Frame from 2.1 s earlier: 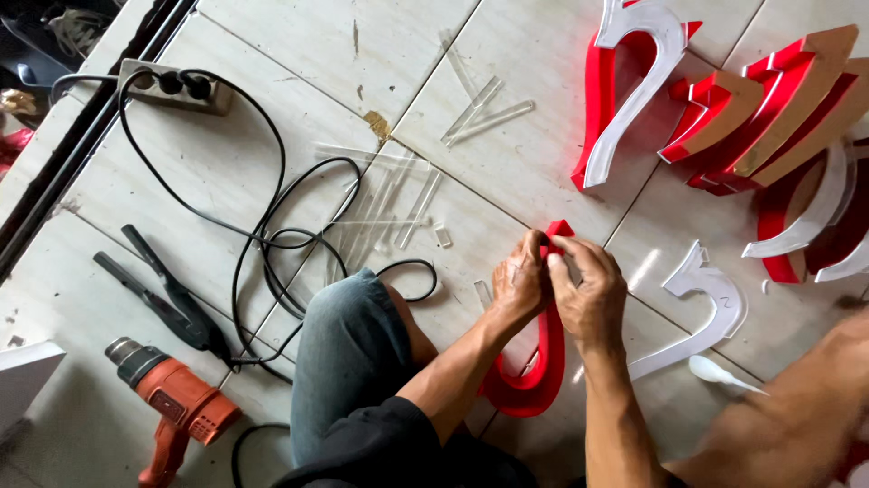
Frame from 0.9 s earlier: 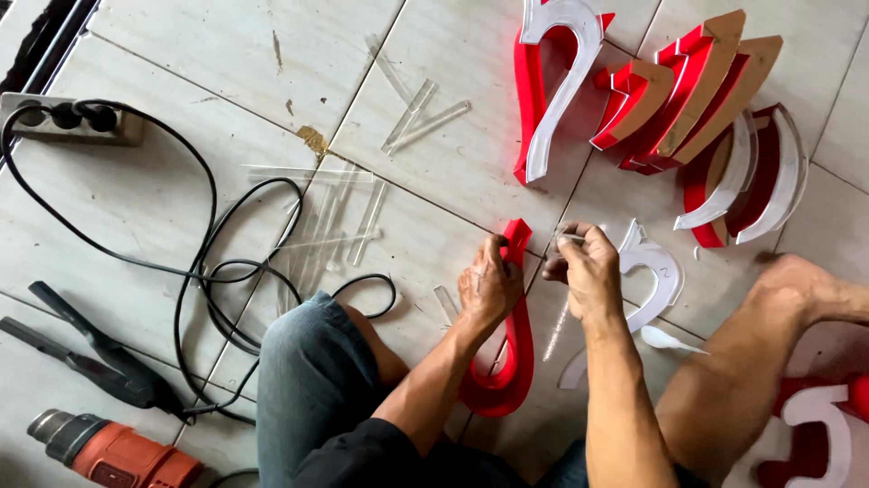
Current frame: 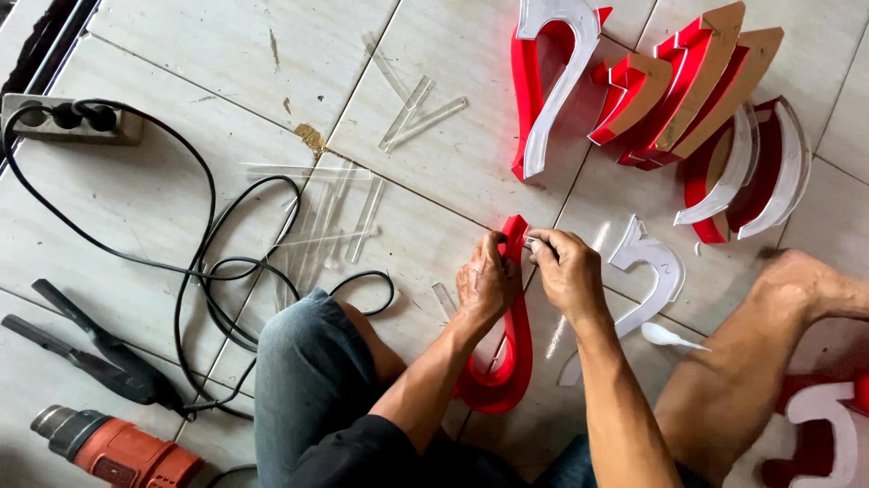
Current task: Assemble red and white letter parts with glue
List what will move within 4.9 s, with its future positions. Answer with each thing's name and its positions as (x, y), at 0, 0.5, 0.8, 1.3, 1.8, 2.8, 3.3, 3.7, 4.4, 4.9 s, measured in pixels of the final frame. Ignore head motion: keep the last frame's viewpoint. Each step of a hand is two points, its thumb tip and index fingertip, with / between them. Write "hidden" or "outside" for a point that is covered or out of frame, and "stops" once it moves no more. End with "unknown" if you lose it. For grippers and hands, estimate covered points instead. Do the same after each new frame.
red curved letter shell: (517, 328) (505, 325) (504, 324) (499, 325) (512, 326) (540, 333) (539, 332) (563, 331) (662, 385) (649, 397)
short clear acrylic piece: (532, 241) (522, 233) (531, 235) (546, 238) (563, 242) hidden hidden hidden hidden hidden
left hand: (508, 265)/(504, 241) (510, 263)/(506, 242) (511, 264)/(508, 242) (512, 264)/(509, 243) (513, 266)/(508, 244) (514, 263)/(510, 243) (518, 260)/(512, 242) (516, 262)/(512, 244) (524, 265)/(543, 233) (518, 260)/(518, 234)
right hand: (535, 242)/(528, 235) (532, 231)/(522, 228) (527, 235)/(523, 227) (526, 242)/(522, 238) (562, 239)/(563, 236) (539, 275)/(521, 245) (531, 269)/(529, 247) (516, 279)/(524, 275) (526, 287)/(532, 279) (528, 292)/(533, 282)

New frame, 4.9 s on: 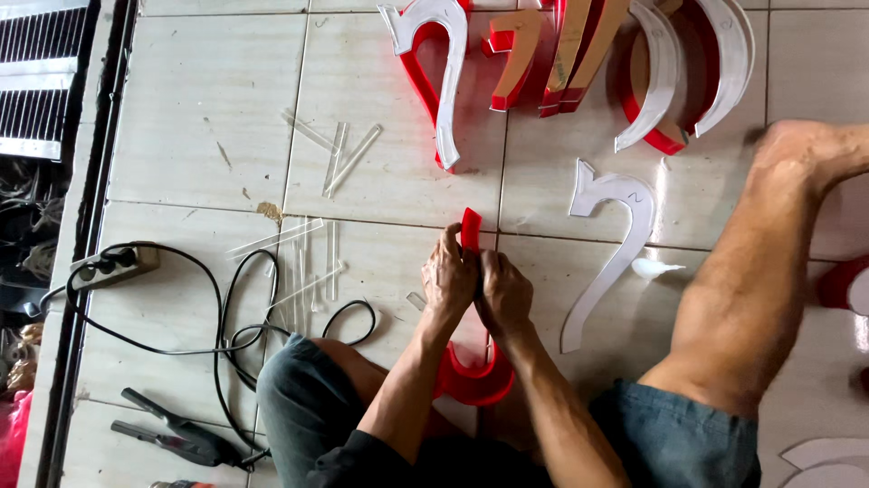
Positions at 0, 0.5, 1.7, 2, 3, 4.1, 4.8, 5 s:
red curved letter shell: (490, 339) (491, 340) (454, 292) (430, 255) stops
small black block: hidden hidden hidden (398, 345) (458, 405) (539, 375) (538, 362) (537, 361)
thin clear acrylic strip: hidden hidden (378, 221) (406, 297) (495, 368) (519, 358) (511, 346) (512, 347)
left hand: (466, 248)/(459, 225) (467, 250)/(459, 241) (375, 240)/(375, 252) (403, 318)/(409, 329) (484, 375)/(473, 394) (524, 357)/(521, 333) (502, 347)/(509, 328) (504, 347)/(509, 332)
right hand: (482, 274)/(480, 265) (480, 273)/(479, 253) (449, 266)/(451, 252) (563, 316)/(577, 299) (535, 380)/(530, 340) (523, 378)/(531, 363) (524, 367)/(532, 341) (528, 363)/(529, 342)

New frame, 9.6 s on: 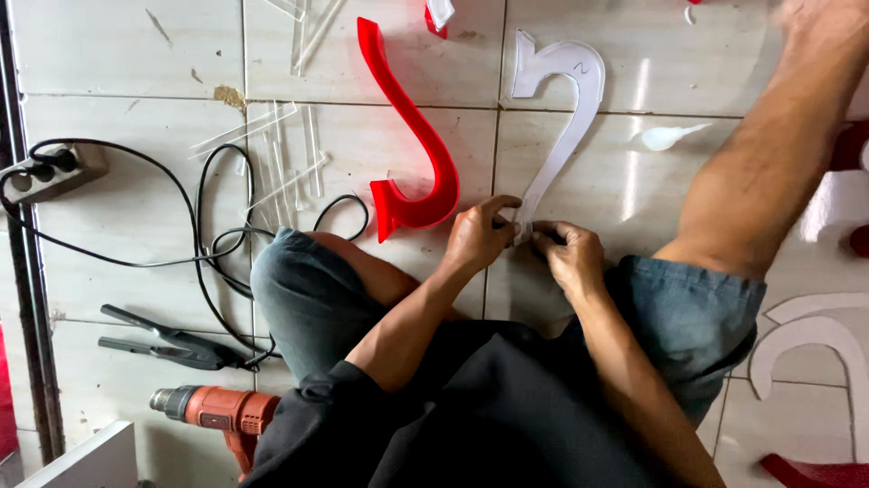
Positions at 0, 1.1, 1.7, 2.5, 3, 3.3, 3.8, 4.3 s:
small white glue bottle: (661, 137) (661, 137) (656, 138) (532, 269) (534, 267) (537, 267) (588, 218) (592, 189)
right hand: (535, 237)/(535, 227) (535, 237)/(534, 226) (641, 140)/(658, 138) (530, 265)/(530, 272) (533, 266)/(531, 279) (537, 264)/(540, 281) (585, 228)/(595, 225) (592, 223)/(611, 207)

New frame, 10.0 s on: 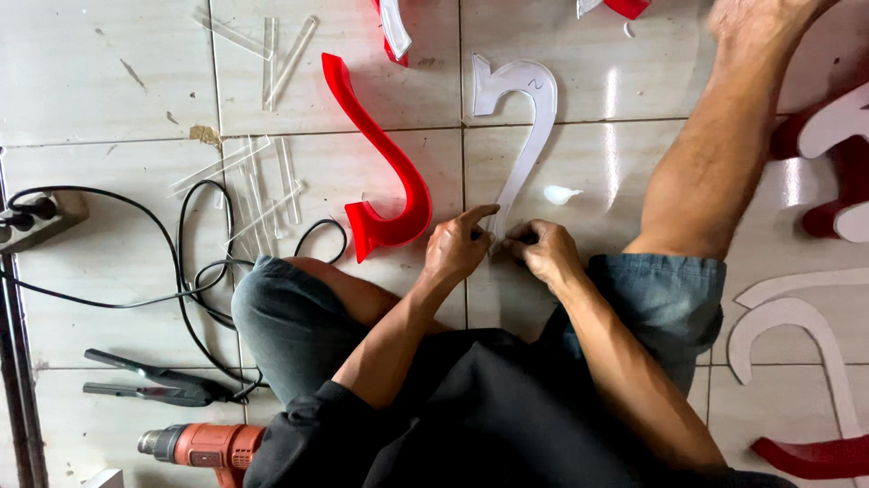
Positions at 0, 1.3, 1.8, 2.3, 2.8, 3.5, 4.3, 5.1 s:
red curved letter shell: (394, 156) (394, 156) (387, 156) (334, 132) stops
flat white curved letter face: (530, 153) (530, 153) (530, 153) (530, 153) (525, 153) (533, 207) (478, 253) (475, 258)
small white glue bottle: (558, 195) (558, 195) (558, 195) (558, 195) (558, 195) (593, 158) (532, 136) (532, 136)
left hand: (486, 238)/(495, 212) (486, 237)/(496, 211) (457, 230)/(462, 200) (423, 219)/(423, 195) (514, 248)/(479, 202) (454, 236)/(461, 215) (443, 232)/(444, 208) (444, 196)/(444, 186)
right hand: (504, 244)/(509, 238) (504, 243)/(511, 236) (500, 247)/(510, 241) (498, 241)/(508, 239) (557, 230)/(566, 223) (576, 166)/(591, 147) (511, 191)/(521, 178) (456, 201)/(463, 175)

